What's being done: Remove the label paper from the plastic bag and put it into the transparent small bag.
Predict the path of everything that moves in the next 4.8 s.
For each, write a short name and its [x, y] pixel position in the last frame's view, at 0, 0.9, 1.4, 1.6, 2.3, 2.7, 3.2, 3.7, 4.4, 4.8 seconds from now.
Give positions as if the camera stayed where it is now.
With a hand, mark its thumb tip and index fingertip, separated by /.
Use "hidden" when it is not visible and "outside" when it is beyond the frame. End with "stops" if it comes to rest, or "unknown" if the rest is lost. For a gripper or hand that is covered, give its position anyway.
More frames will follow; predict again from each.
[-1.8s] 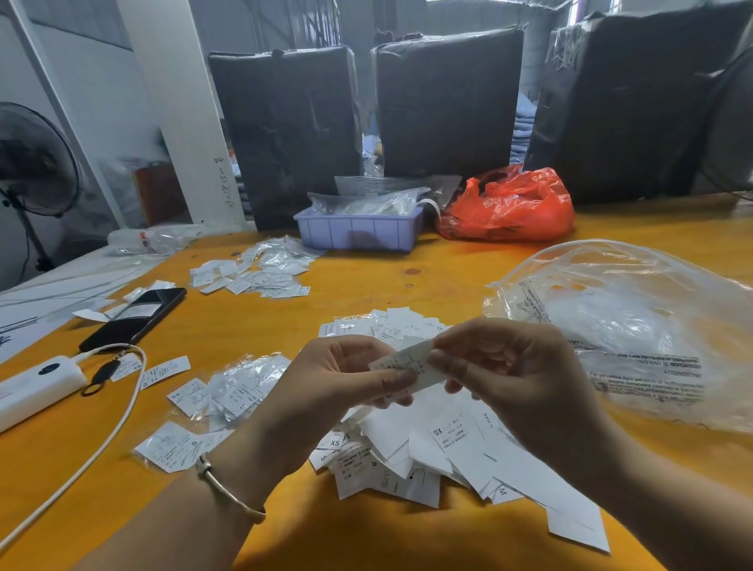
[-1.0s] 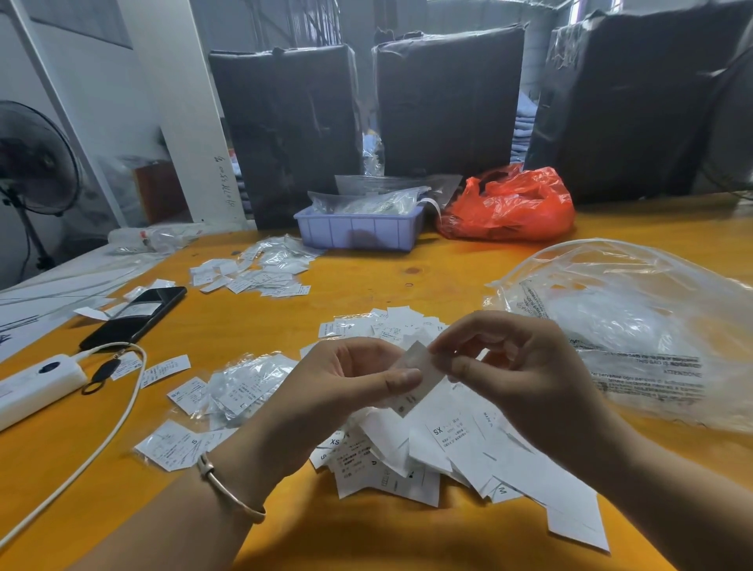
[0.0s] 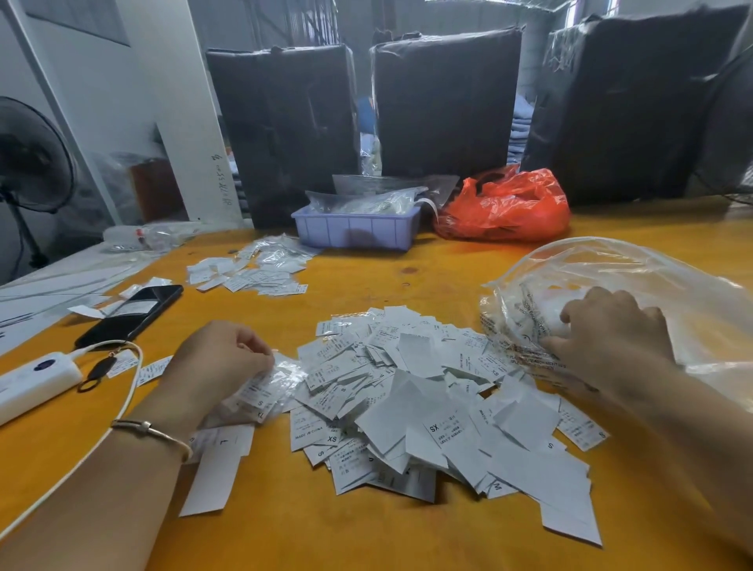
small clear plastic bag: hidden hidden hidden hidden hidden hidden [423, 369] [415, 370] [400, 359] [402, 351]
left hand: [271, 360]/[270, 358] [340, 351]/[344, 354] [346, 356]/[347, 359] [345, 356]/[348, 358] [345, 356]/[348, 359] [346, 357]/[350, 360] [400, 354]/[415, 344] [414, 371]/[404, 392] [393, 373]/[390, 374] [389, 355]/[396, 355]
right hand: [540, 326]/[562, 317] [591, 317]/[589, 325] [585, 274]/[589, 276] [571, 270]/[567, 273] [613, 303]/[591, 302] [570, 284]/[579, 288] [429, 389]/[432, 407] [436, 364]/[429, 375] [454, 447]/[431, 401] [445, 458]/[433, 407]

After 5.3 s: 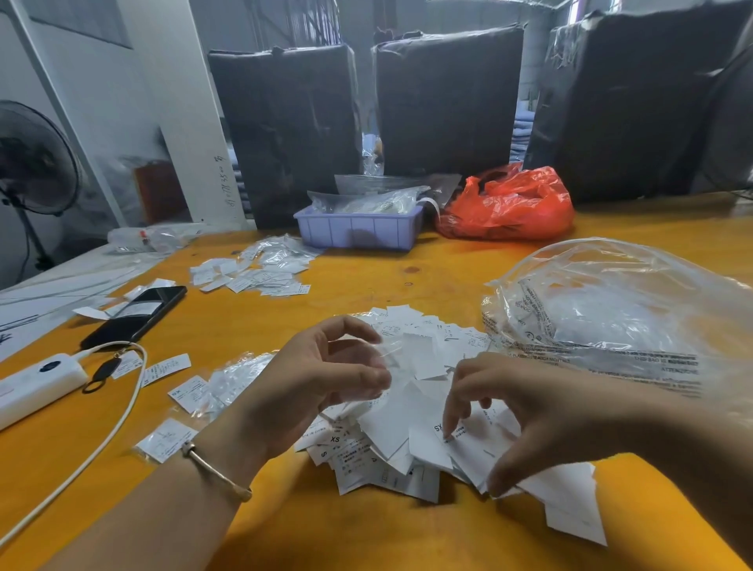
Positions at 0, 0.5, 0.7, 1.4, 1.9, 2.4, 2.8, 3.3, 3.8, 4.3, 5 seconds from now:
small clear plastic bag: [394, 359] [401, 359] [403, 359] [401, 357] [404, 358] [405, 361] [405, 363] [417, 374] [416, 374] [421, 377] [422, 392]
white XS paper label: [471, 451] [473, 447] [464, 432] [446, 352] [474, 346] [466, 332] [461, 345] [433, 395] [442, 388] [476, 325] [462, 344]
left hand: [387, 385]/[381, 348] [395, 370]/[400, 371] [399, 367]/[404, 375] [396, 372]/[399, 371] [405, 380]/[404, 373] [400, 379]/[404, 368] [403, 385]/[404, 373] [413, 382]/[419, 370] [412, 364]/[421, 364] [410, 381]/[411, 372] [420, 397]/[421, 386]
right hand: [474, 487]/[438, 432] [464, 476]/[455, 442] [449, 425]/[436, 415] [466, 357]/[450, 352] [467, 363]/[441, 306] [468, 336]/[484, 305] [454, 346]/[466, 318] [412, 384]/[413, 386] [440, 372]/[428, 378] [482, 331]/[462, 315] [472, 342]/[442, 298]

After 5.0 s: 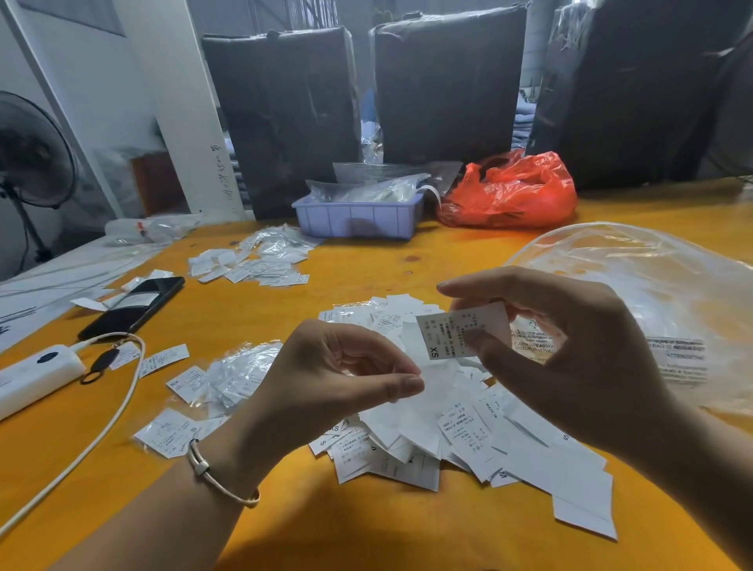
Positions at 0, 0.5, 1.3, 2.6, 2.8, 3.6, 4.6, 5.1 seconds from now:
small clear plastic bag: [421, 379] [418, 379] [414, 361] [417, 403] [426, 400] [269, 377] hidden hidden
white XS paper label: [462, 331] [460, 359] [428, 348] [417, 411] [426, 407] [266, 382] hidden hidden
left hand: [420, 385]/[420, 374] [419, 385]/[423, 376] [413, 355]/[418, 358] [412, 367]/[418, 375] [411, 365]/[414, 379] [266, 338]/[266, 341] [423, 341]/[449, 354] [408, 346]/[417, 354]
right hand: [473, 328]/[442, 282] [463, 349]/[429, 325] [459, 333]/[448, 319] [433, 369]/[431, 359] [436, 357]/[434, 343] [552, 311]/[579, 285] [416, 353]/[406, 342] [438, 346]/[420, 329]

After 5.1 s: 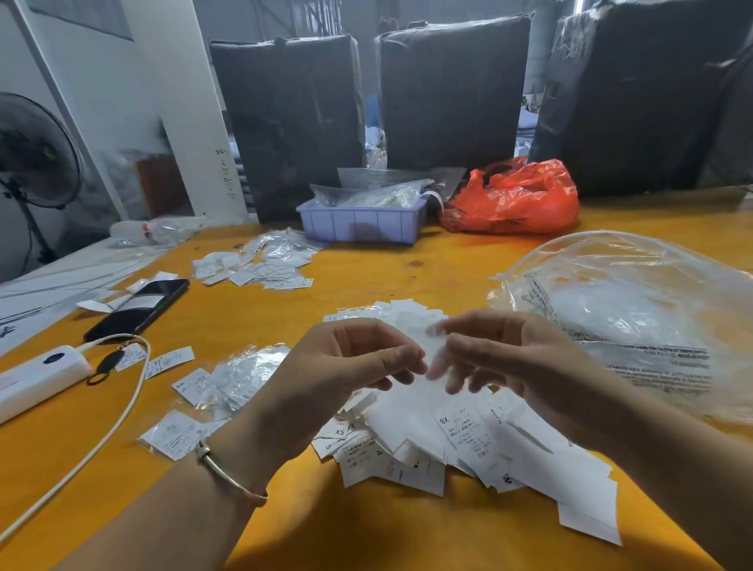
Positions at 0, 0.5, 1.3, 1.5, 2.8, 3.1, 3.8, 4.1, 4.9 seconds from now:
small clear plastic bag: [428, 353] [427, 363] [428, 355] [429, 359] [428, 355] [429, 372] [425, 377] [420, 378] [428, 354]
left hand: [416, 351]/[424, 359] [413, 349]/[417, 359] [414, 366]/[414, 370] [416, 385]/[417, 390] [419, 372]/[418, 370] [436, 397]/[428, 384] [433, 390]/[427, 385] [438, 395]/[424, 394] [430, 391]/[415, 387]
right hand: [446, 352]/[427, 335] [440, 378]/[437, 372] [454, 350]/[444, 354] [452, 347]/[446, 359] [442, 359]/[452, 347] [436, 373]/[444, 367] [429, 387]/[428, 386] [425, 394]/[421, 392] [463, 339]/[473, 330]

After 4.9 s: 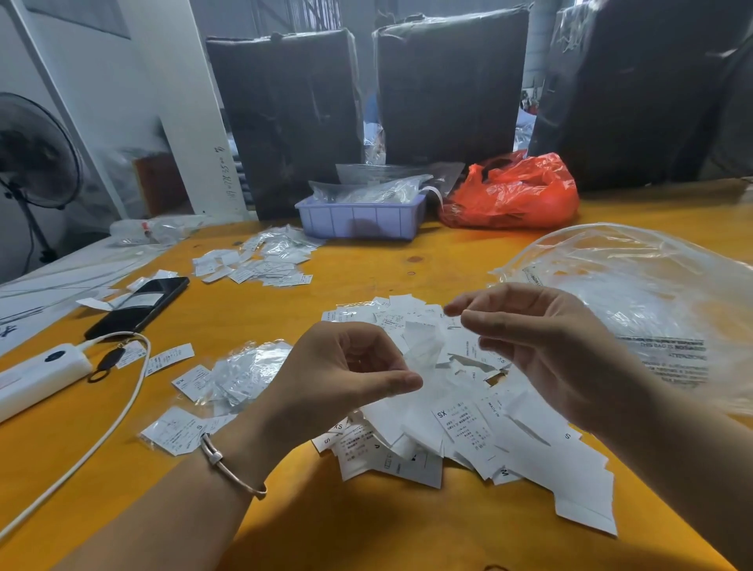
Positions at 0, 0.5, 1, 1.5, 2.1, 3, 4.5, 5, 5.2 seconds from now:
small clear plastic bag: [424, 347] [425, 360] [423, 366] [429, 355] [406, 338] [411, 339] [418, 347] [418, 349] [419, 356]
white XS paper label: [469, 434] [469, 434] [469, 434] [469, 434] [470, 431] [469, 351] [476, 342] [473, 345] [472, 354]
left hand: [426, 384]/[411, 381] [427, 387]/[414, 381] [433, 399]/[425, 396] [421, 370]/[418, 380] [407, 354]/[399, 357] [405, 349]/[400, 357] [410, 360]/[414, 349] [411, 363]/[420, 358] [415, 367]/[421, 369]
right hand: [458, 332]/[468, 323] [439, 364]/[447, 359] [438, 363]/[430, 367] [445, 337]/[446, 337] [451, 439]/[446, 401] [479, 340]/[485, 329] [462, 326]/[449, 324] [451, 332]/[451, 328] [452, 339]/[456, 336]

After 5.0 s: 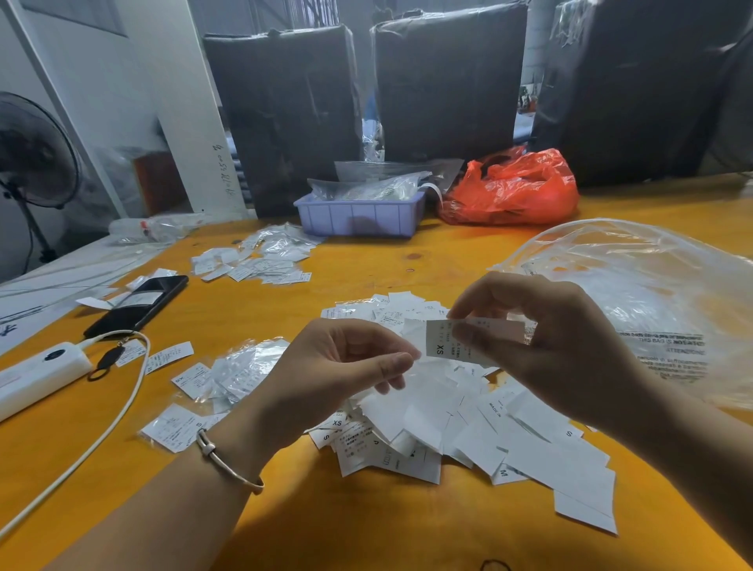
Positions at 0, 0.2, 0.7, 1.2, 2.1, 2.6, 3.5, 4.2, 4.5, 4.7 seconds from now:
small clear plastic bag: [416, 345] [417, 352] [420, 363] [414, 373] [400, 380] [394, 376] [279, 374] hidden hidden hidden
white XS paper label: [471, 340] [470, 350] [471, 368] [444, 367] [400, 381] [393, 382] [276, 380] hidden hidden hidden
small clear plastic bag: hidden hidden hidden hidden hidden hidden hidden [505, 293] [428, 333] [424, 340]
left hand: [410, 359]/[418, 354] [413, 363]/[419, 365] [415, 367]/[423, 372] [423, 366]/[424, 378] [413, 354]/[415, 362] [390, 343]/[395, 341] [290, 319]/[284, 302] [378, 336]/[381, 320] [427, 350]/[417, 299] [408, 356]/[412, 332]
right hand: [449, 329]/[449, 324] [450, 335]/[454, 332] [448, 355]/[452, 349] [440, 353]/[435, 338] [429, 360]/[422, 329] [448, 338]/[443, 329] [585, 295]/[592, 302] [494, 286]/[509, 258] [454, 347]/[447, 317] [449, 351]/[442, 323]

